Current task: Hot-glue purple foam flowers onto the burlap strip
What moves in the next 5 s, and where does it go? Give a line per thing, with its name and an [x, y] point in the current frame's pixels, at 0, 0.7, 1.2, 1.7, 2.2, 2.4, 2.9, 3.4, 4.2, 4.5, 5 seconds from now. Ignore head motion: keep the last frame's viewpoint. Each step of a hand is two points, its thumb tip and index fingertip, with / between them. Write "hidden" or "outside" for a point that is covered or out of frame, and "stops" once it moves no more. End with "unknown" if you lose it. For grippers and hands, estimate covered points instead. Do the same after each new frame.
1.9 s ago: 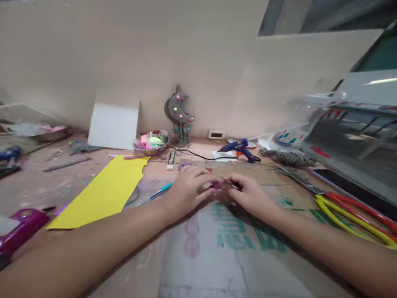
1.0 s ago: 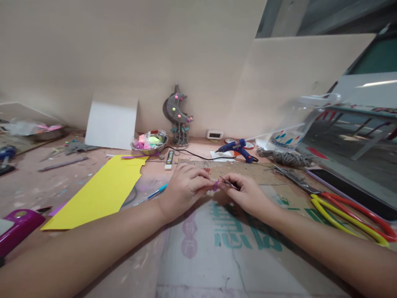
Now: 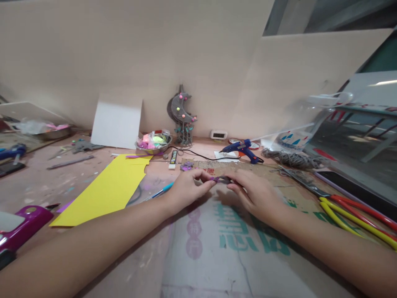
pink thread snips: [226, 180] [224, 181] [232, 175] [236, 180] [235, 185] [236, 185] [234, 185] [228, 181] [228, 182] [216, 202] [223, 211]
purple foam flower: [215, 180] [215, 180] [211, 175] [217, 181] [217, 186] [217, 186] [219, 182] [215, 182] [213, 180] [210, 172] [209, 170]
left hand: [215, 183]/[213, 185] [213, 184]/[212, 186] [211, 175]/[211, 180] [214, 181]/[215, 183] [217, 183]/[218, 187] [216, 184]/[216, 188] [216, 184]/[215, 184] [210, 184]/[215, 183] [211, 181]/[213, 181] [208, 173]/[208, 176] [207, 171]/[205, 174]
right hand: [231, 185]/[222, 177] [228, 185]/[221, 179] [231, 179]/[225, 174] [226, 181]/[223, 184] [224, 187]/[223, 189] [223, 185]/[222, 189] [223, 187]/[221, 186] [230, 185]/[223, 175] [230, 189]/[222, 177] [222, 209]/[211, 197] [222, 186]/[220, 184]

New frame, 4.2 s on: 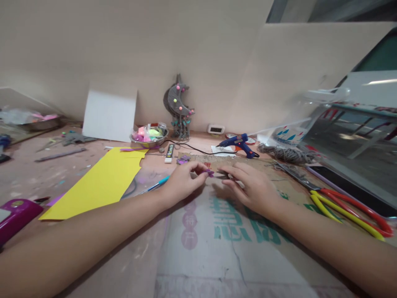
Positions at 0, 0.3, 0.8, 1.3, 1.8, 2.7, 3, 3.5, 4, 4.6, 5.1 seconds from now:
pink thread snips: [225, 175] [211, 195] [219, 204] [219, 204] [219, 204] [219, 204] [219, 204] [221, 185] [219, 174] stops
purple foam flower: [210, 173] [207, 166] [206, 164] [211, 172] [206, 164] [214, 176] [212, 174] [210, 172] stops
short piece of twine: hidden hidden [208, 176] [216, 179] [216, 179] [213, 184] [213, 182] hidden hidden hidden hidden
left hand: [207, 174]/[209, 174] [205, 166]/[205, 169] [204, 164]/[202, 167] [211, 169]/[209, 173] [205, 164]/[202, 167] [211, 175]/[211, 178] [212, 175]/[210, 177] [210, 174]/[206, 177] stops
right hand: [226, 182]/[218, 171] [218, 201]/[207, 190] [219, 179]/[216, 178] [225, 175]/[221, 178] [225, 172]/[221, 168] [219, 177]/[217, 179] [223, 180]/[220, 179] [222, 185]/[214, 185] [222, 180]/[218, 174] stops

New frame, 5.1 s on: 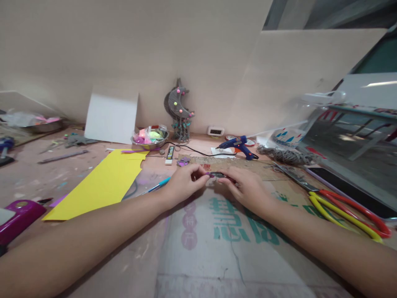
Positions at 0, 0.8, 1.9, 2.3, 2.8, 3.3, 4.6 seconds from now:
pink thread snips: [218, 175] [219, 175] [219, 175] [227, 177] [217, 211] stops
purple foam flower: [208, 175] [210, 174] [209, 175] [209, 173] [206, 168] [213, 178] [214, 181]
left hand: [209, 177]/[206, 180] [209, 177]/[207, 180] [210, 177]/[206, 180] [209, 174]/[205, 177] [204, 165]/[203, 172] [209, 175]/[210, 180] [212, 181]/[215, 182]

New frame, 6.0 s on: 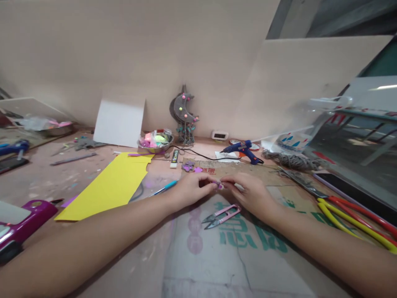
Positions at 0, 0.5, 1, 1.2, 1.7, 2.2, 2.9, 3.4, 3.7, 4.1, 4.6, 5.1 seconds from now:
pink thread snips: [223, 217] [223, 217] [223, 217] [223, 217] [223, 217] [224, 189] [224, 184] [222, 184] [221, 184] [229, 181] [231, 179] [228, 180]
purple foam flower: [221, 185] [220, 185] [216, 190] [216, 190] [215, 189] [203, 180] stops
blue pen: [164, 190] [164, 190] [164, 190] [164, 190] [164, 190] [164, 190] [164, 190] [164, 190] [164, 190] [164, 190] [164, 190] [153, 194]
left hand: [216, 186]/[220, 187] [218, 187]/[221, 189] [218, 185]/[218, 178] [222, 189]/[220, 184] [214, 184]/[213, 189] [210, 176]/[210, 181] [211, 178]/[209, 184] [210, 180]/[209, 186] [211, 180]/[209, 185] [207, 165]/[206, 171] [206, 171]/[198, 180] [191, 177]/[190, 177]
right hand: [226, 184]/[221, 182] [226, 185]/[221, 184] [225, 184]/[222, 184] [223, 185]/[221, 186] [229, 191]/[222, 182] [229, 190]/[222, 189] [225, 189]/[220, 180] [225, 192]/[221, 183] [227, 193]/[221, 187] [227, 182]/[223, 177] [227, 181]/[223, 173] [225, 183]/[221, 176]

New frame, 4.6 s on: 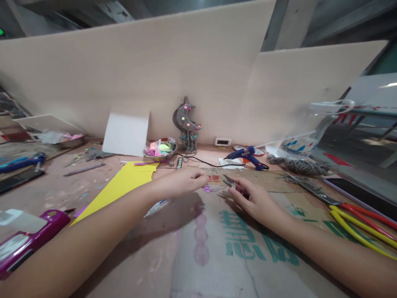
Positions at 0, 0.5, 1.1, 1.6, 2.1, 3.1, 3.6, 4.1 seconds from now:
pink thread snips: [234, 186] [232, 188] [230, 189] [230, 190] [228, 192] [227, 213] stops
blue pen: [157, 208] [158, 203] [171, 173] [169, 158] [162, 170] stops
short piece of twine: [218, 190] [218, 190] [218, 190] [218, 190] [217, 187] [214, 183] [215, 183] [226, 174]
left hand: [209, 179]/[202, 189] [194, 186]/[193, 186] [178, 167]/[181, 164] [170, 158]/[174, 154] [206, 184]/[208, 184] [211, 190]/[213, 186] [218, 196]/[216, 193] [210, 187]/[206, 190]
right hand: [231, 189]/[226, 180] [229, 191]/[225, 184] [228, 192]/[226, 189] [227, 194]/[223, 187] [229, 196]/[220, 188] [220, 185]/[218, 187] [219, 188]/[213, 188] [234, 171]/[231, 174]

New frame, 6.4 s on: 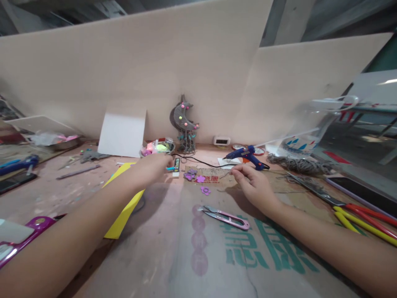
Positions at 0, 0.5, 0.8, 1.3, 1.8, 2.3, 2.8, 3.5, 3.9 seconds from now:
short piece of twine: [226, 175] [220, 185] [214, 190] [211, 193] [211, 192] [213, 191] [212, 191] [209, 193] [208, 195]
left hand: [171, 168]/[170, 168] [209, 193]/[211, 186] [208, 192]/[209, 187] [206, 191]/[206, 191] [207, 192]/[206, 188] [206, 192]/[210, 189] [205, 192]/[208, 191] [116, 164]/[109, 163] [122, 161]/[118, 157]
right hand: [234, 171]/[232, 175] [229, 180]/[225, 181] [223, 187]/[218, 185] [219, 192]/[216, 191] [219, 194]/[213, 194] [218, 191]/[214, 191] [217, 191]/[213, 192] [215, 195]/[213, 197] [214, 196]/[213, 198]

